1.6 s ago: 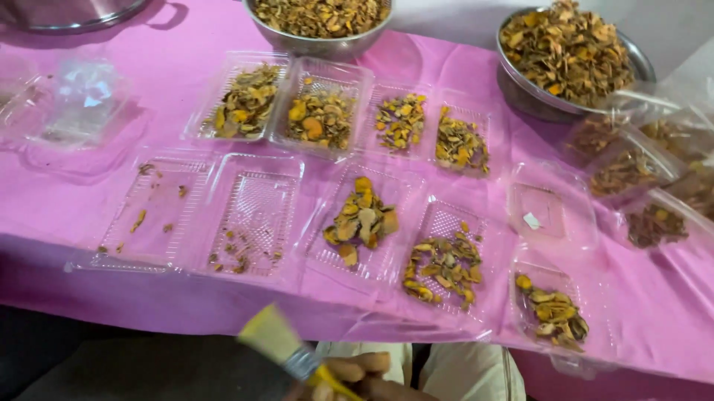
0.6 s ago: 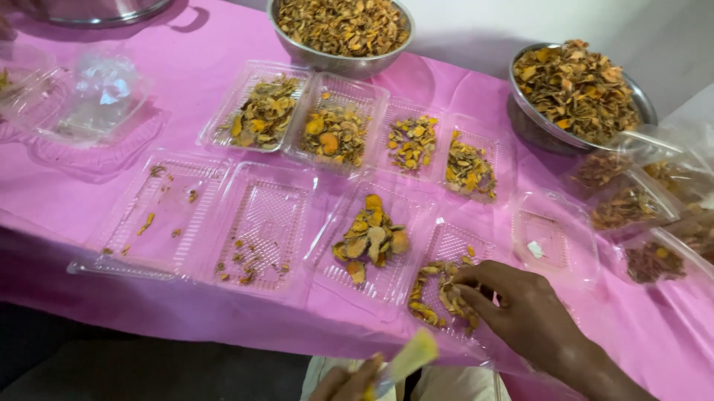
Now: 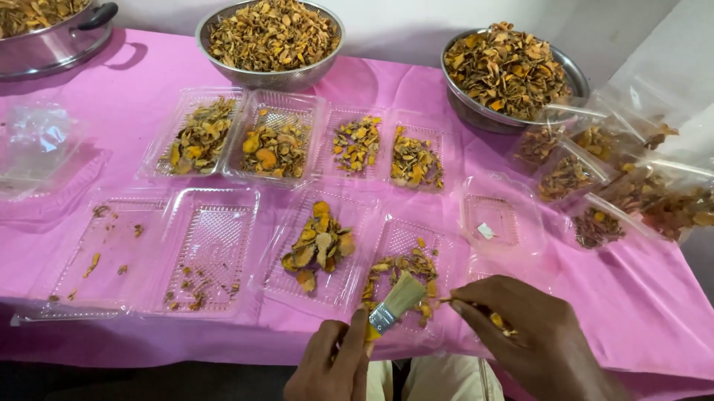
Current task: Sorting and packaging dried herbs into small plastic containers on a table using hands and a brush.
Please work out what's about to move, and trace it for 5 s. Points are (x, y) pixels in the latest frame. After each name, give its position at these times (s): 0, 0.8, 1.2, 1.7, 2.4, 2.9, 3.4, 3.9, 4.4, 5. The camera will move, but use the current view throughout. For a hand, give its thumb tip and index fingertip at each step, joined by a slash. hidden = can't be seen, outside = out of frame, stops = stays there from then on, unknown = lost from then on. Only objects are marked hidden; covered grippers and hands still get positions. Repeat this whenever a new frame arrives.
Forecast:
small yellow-handled paintbrush: (382, 319) (342, 348) (335, 350) (341, 349) (386, 336) (374, 324) (336, 335) (346, 336) (386, 322) (397, 327)
tan dried herb slice: hidden hidden hidden hidden hidden hidden hidden (394, 255) (430, 281) (430, 288)
left hand: (366, 340)/(363, 305) (326, 370)/(328, 342) (320, 376)/(321, 345) (328, 375)/(327, 347) (370, 362)/(371, 334) (361, 348)/(360, 324) (325, 358)/(321, 329) (334, 357)/(332, 332) (374, 351)/(369, 319) (382, 351)/(381, 325)
right hand: (457, 313)/(451, 299) (458, 293)/(460, 286) (386, 302)/(396, 300) (387, 312)/(386, 297) (429, 295)/(407, 287) (499, 299)/(492, 284) (444, 288)/(439, 276) (397, 259)/(403, 256) (439, 287)/(436, 274) (441, 298)/(435, 280)

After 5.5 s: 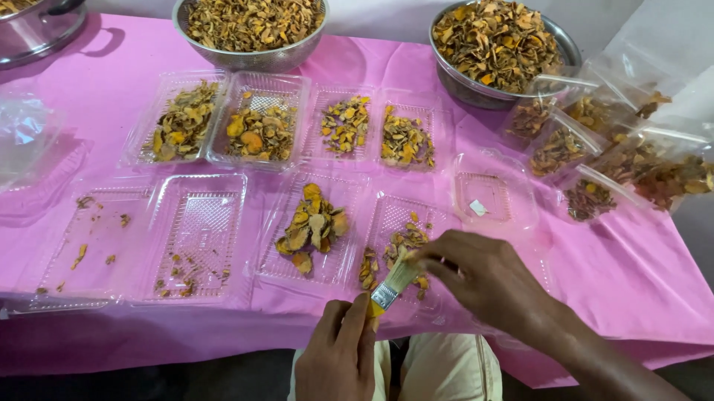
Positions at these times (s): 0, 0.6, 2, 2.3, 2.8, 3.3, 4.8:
small yellow-handled paintbrush: (384, 296) (382, 294) (436, 290) (355, 287) (354, 301) (395, 295) (380, 299)
left hand: (371, 321)/(366, 295) (370, 320)/(366, 295) (413, 318)/(412, 314) (341, 317)/(339, 306) (340, 325)/(341, 319) (379, 319)/(378, 314) (362, 325)/(364, 318)
right hand: (424, 268)/(415, 259) (423, 257)/(415, 254) (443, 314)/(416, 289) (434, 265)/(432, 253) (432, 254)/(438, 258) (429, 248)/(425, 252) (429, 249)/(422, 245)

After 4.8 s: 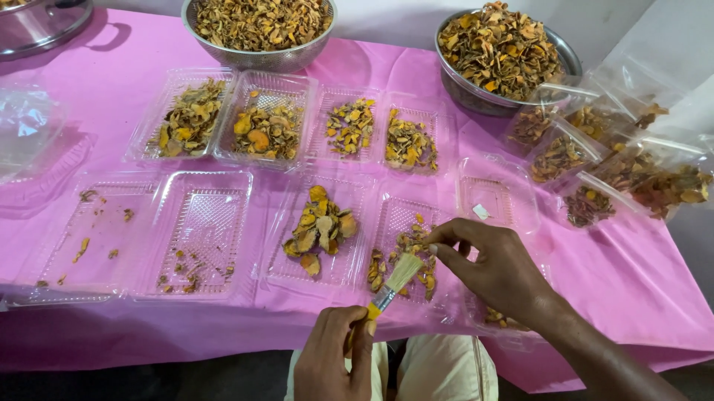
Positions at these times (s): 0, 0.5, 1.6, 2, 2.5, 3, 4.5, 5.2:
small yellow-handled paintbrush: (385, 297) (386, 289) (360, 289) (350, 293) (372, 295) (377, 294) (351, 297) (377, 300)
small dried herb piece: (425, 247) (430, 261) hidden hidden hidden hidden hidden hidden
left hand: (367, 323)/(368, 316) (372, 313)/(370, 306) (344, 314)/(344, 307) (335, 316)/(337, 312) (358, 318)/(360, 315) (365, 319)/(365, 313) (338, 321)/(339, 314) (362, 325)/(363, 320)
right hand: (434, 249)/(426, 245) (441, 259)/(434, 260) (516, 289)/(509, 278) (423, 279)/(422, 272) (420, 269)/(424, 270) (443, 271)/(446, 276) (431, 282)/(438, 275) (432, 261)/(431, 266)

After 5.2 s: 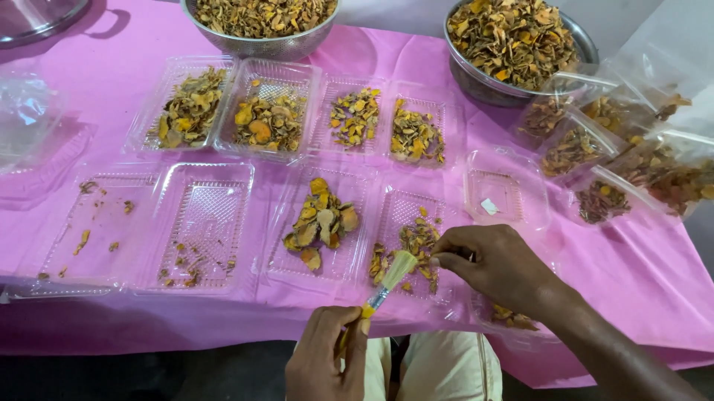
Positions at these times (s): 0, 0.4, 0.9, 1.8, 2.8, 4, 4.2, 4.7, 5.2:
small yellow-handled paintbrush: (378, 297) (399, 299) (364, 297) (328, 301) (372, 292) (354, 295) (352, 297) (362, 300) (369, 298)
small dried herb piece: (430, 261) (432, 258) (502, 266) hidden hidden hidden hidden hidden hidden
left hand: (363, 322)/(364, 317) (384, 325)/(383, 322) (347, 327)/(348, 320) (311, 323)/(317, 321) (357, 316)/(356, 311) (340, 316)/(342, 315) (337, 319)/(340, 320) (348, 323)/(349, 320) (354, 323)/(354, 319)
right hand: (436, 258)/(435, 262) (439, 261)/(428, 250) (510, 270)/(506, 264) (378, 275)/(380, 265) (425, 266)/(421, 256) (496, 257)/(500, 253) (424, 251)/(418, 226) (429, 247)/(430, 247) (418, 259)/(418, 245)

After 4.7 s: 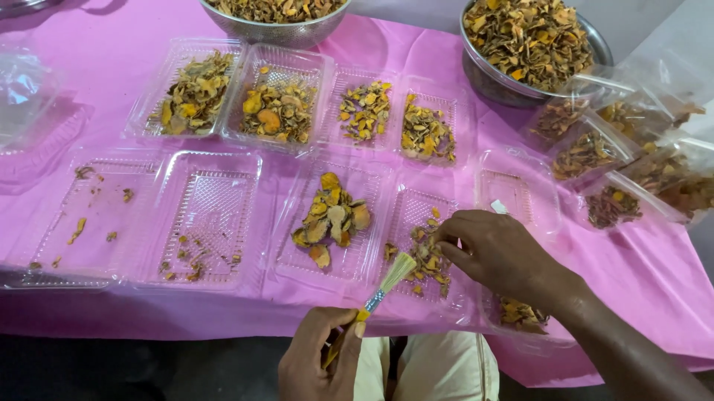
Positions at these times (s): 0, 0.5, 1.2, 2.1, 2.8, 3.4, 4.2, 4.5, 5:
small yellow-handled paintbrush: (374, 301) (380, 299) (405, 303) (361, 302) (374, 301) (396, 298) (378, 306) (374, 312) (378, 313)
left hand: (359, 324)/(359, 321) (365, 324)/(364, 320) (391, 331)/(388, 323) (345, 326)/(347, 322) (359, 327)/(360, 323) (380, 323)/(379, 317) (365, 328)/(364, 324) (359, 334)/(360, 332) (361, 339)/(362, 334)
right hand: (439, 248)/(440, 248) (427, 260)/(427, 245) (459, 279)/(455, 270) (438, 242)/(427, 228) (422, 239)/(424, 233) (458, 265)/(452, 247) (504, 277)/(502, 272) (444, 265)/(420, 233) (439, 245)/(433, 236)

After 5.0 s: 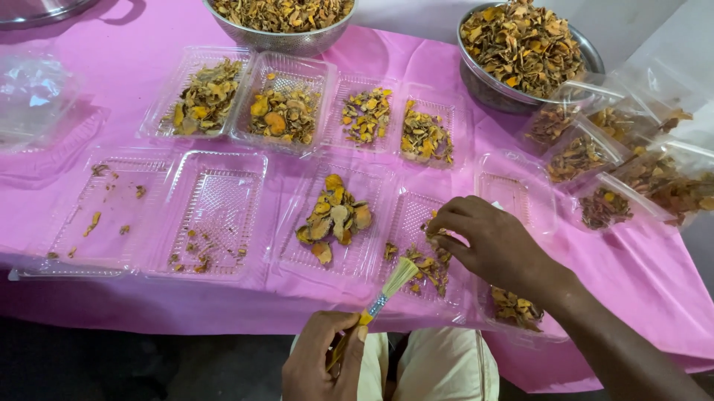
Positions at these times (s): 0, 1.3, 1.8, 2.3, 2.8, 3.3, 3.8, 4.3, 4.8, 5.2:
small yellow-handled paintbrush: (377, 304) (362, 291) (360, 296) (401, 292) (391, 287) (369, 285) (367, 288) (385, 296) (403, 289) (376, 283)
small dried herb piece: hidden hidden hidden hidden hidden hidden hidden (429, 248) (442, 259) (500, 277)
left hand: (360, 328)/(362, 324) (349, 312)/(350, 310) (343, 315)/(346, 312) (386, 315)/(384, 313) (376, 311)/(375, 306) (354, 303)/(357, 303) (351, 310)/(352, 304) (368, 318)/(370, 312) (388, 314)/(385, 309) (363, 309)/(360, 298)
right hand: (436, 242)/(431, 234) (503, 272)/(508, 267) (415, 264)/(417, 259) (448, 258)/(438, 247) (511, 269)/(501, 259) (479, 263)/(474, 243) (443, 261)/(436, 247) (434, 252)/(431, 246) (447, 264)/(440, 253) (519, 289)/(507, 273)

